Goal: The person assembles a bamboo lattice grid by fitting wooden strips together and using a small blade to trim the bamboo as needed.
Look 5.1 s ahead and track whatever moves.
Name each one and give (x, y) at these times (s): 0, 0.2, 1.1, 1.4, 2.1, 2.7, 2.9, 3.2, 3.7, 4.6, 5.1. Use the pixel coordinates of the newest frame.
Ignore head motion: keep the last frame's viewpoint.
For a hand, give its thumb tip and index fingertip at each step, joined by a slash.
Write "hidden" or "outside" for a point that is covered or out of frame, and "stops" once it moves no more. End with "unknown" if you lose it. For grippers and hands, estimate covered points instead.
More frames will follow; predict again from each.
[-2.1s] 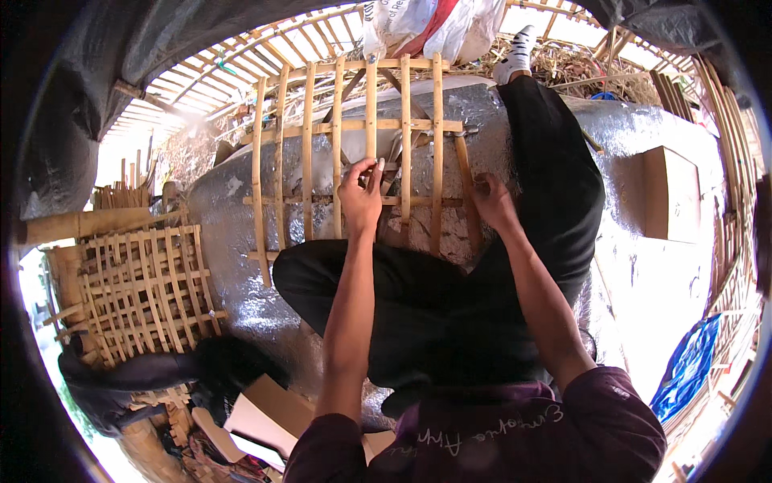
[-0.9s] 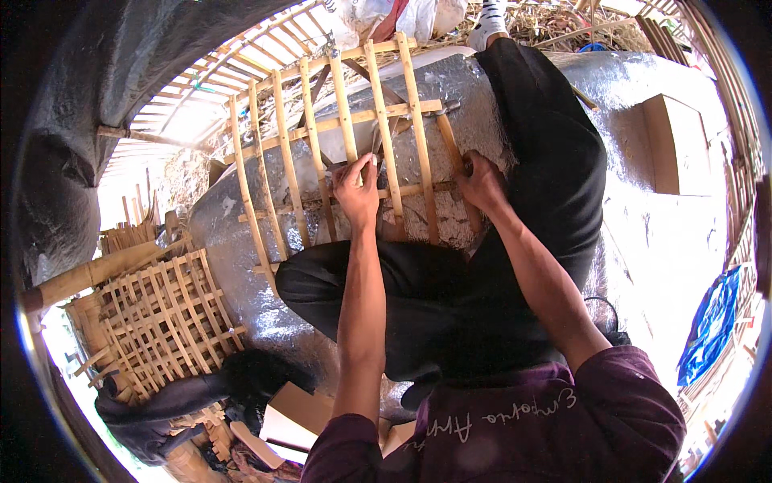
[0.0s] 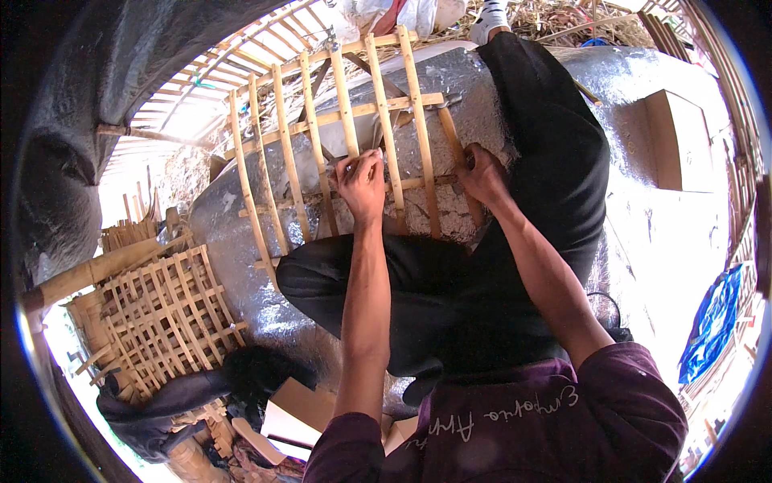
left hand: (379, 158)/(378, 156) (378, 157)/(377, 157) (378, 157)/(378, 157) (379, 157)/(379, 155) (326, 184)/(319, 179) (332, 177)/(328, 174) (328, 179)/(325, 178) (324, 184)/(320, 182) (328, 182)/(322, 181) (331, 181)/(325, 179) (332, 180)/(328, 178)
right hand: (458, 169)/(465, 156) (458, 166)/(465, 154) (462, 164)/(465, 151) (460, 164)/(466, 150) (461, 162)/(469, 150) (461, 163)/(467, 148) (438, 163)/(444, 141) (383, 165)/(379, 148) (380, 146)/(373, 138) (378, 132)/(373, 124) (383, 135)/(368, 125)

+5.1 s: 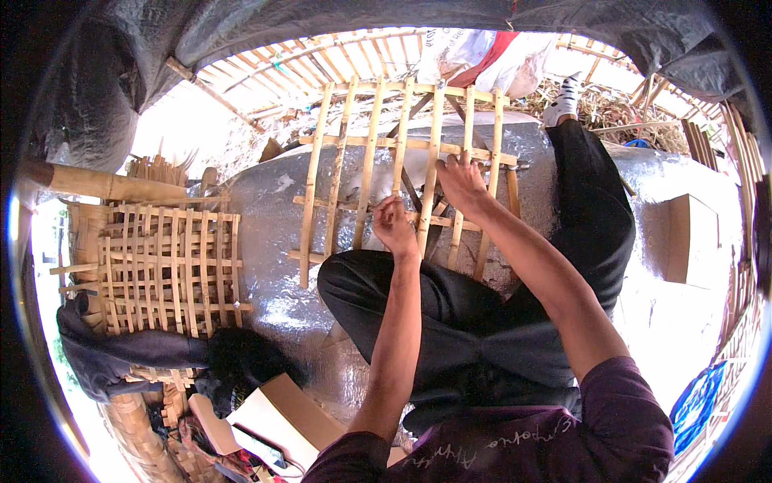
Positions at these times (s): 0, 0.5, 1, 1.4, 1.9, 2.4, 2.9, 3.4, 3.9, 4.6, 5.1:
small blade with a bamboo handle: hidden hidden hidden hidden hidden (445, 189) (507, 218) (490, 268) (662, 388) (670, 387) (507, 265)
right hand: (453, 177)/(443, 164) (455, 180)/(447, 174) (455, 180)/(453, 175) (454, 185)/(454, 175) (447, 189)/(452, 176) (440, 183)/(454, 178) (500, 218)/(503, 215) (484, 282)/(481, 269) (694, 413)/(678, 451) (690, 400)/(669, 458) (491, 277)/(489, 275)

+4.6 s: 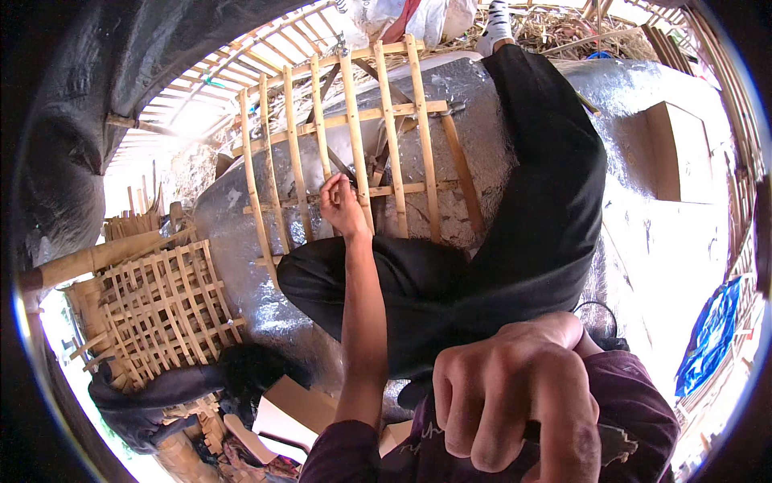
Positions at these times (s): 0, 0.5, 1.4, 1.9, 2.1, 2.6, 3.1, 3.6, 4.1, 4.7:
small blade with a bamboo handle: (607, 444) (460, 222) (440, 221) (441, 217) (452, 215) (436, 183) (409, 171) (414, 181) (382, 163) (384, 159)
right hand: (637, 468)/outside (444, 240)/(444, 237) (435, 234)/(438, 223) (442, 226)/(442, 211) (445, 218)/(447, 207) (425, 193)/(434, 183) (406, 177)/(406, 160) (414, 182)/(411, 168) (379, 154)/(371, 142) (384, 154)/(381, 131)

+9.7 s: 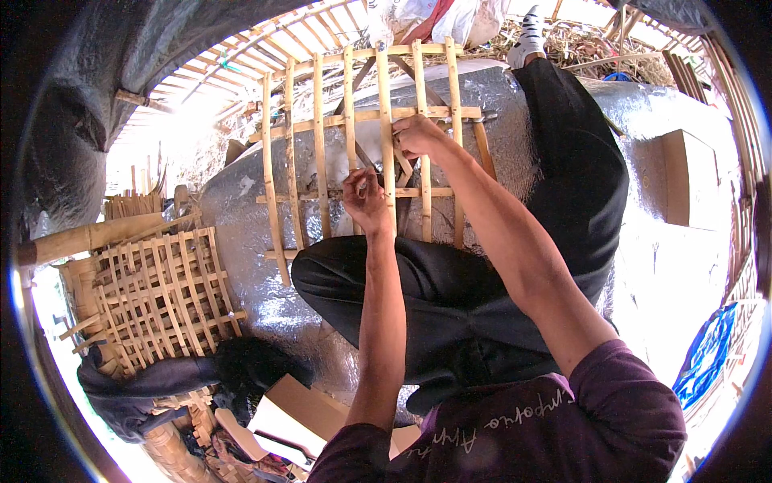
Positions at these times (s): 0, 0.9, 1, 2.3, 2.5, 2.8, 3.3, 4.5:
small blade with a bamboo handle: (402, 158) (404, 174) (404, 174) (402, 162) (402, 163) (401, 163) (397, 163) (396, 157)
left hand: (373, 171)/(366, 172) (372, 171)/(365, 171) (371, 171)/(365, 171) (369, 171)/(364, 172) (369, 172)/(364, 173) (370, 174)/(363, 172) (371, 175)/(364, 173) (399, 174)/(398, 168)
right hand: (397, 143)/(386, 133) (395, 144)/(410, 139) (395, 145)/(409, 139) (393, 148)/(387, 141) (393, 147)/(383, 139) (394, 145)/(384, 138) (390, 141)/(384, 134) (380, 137)/(378, 137)

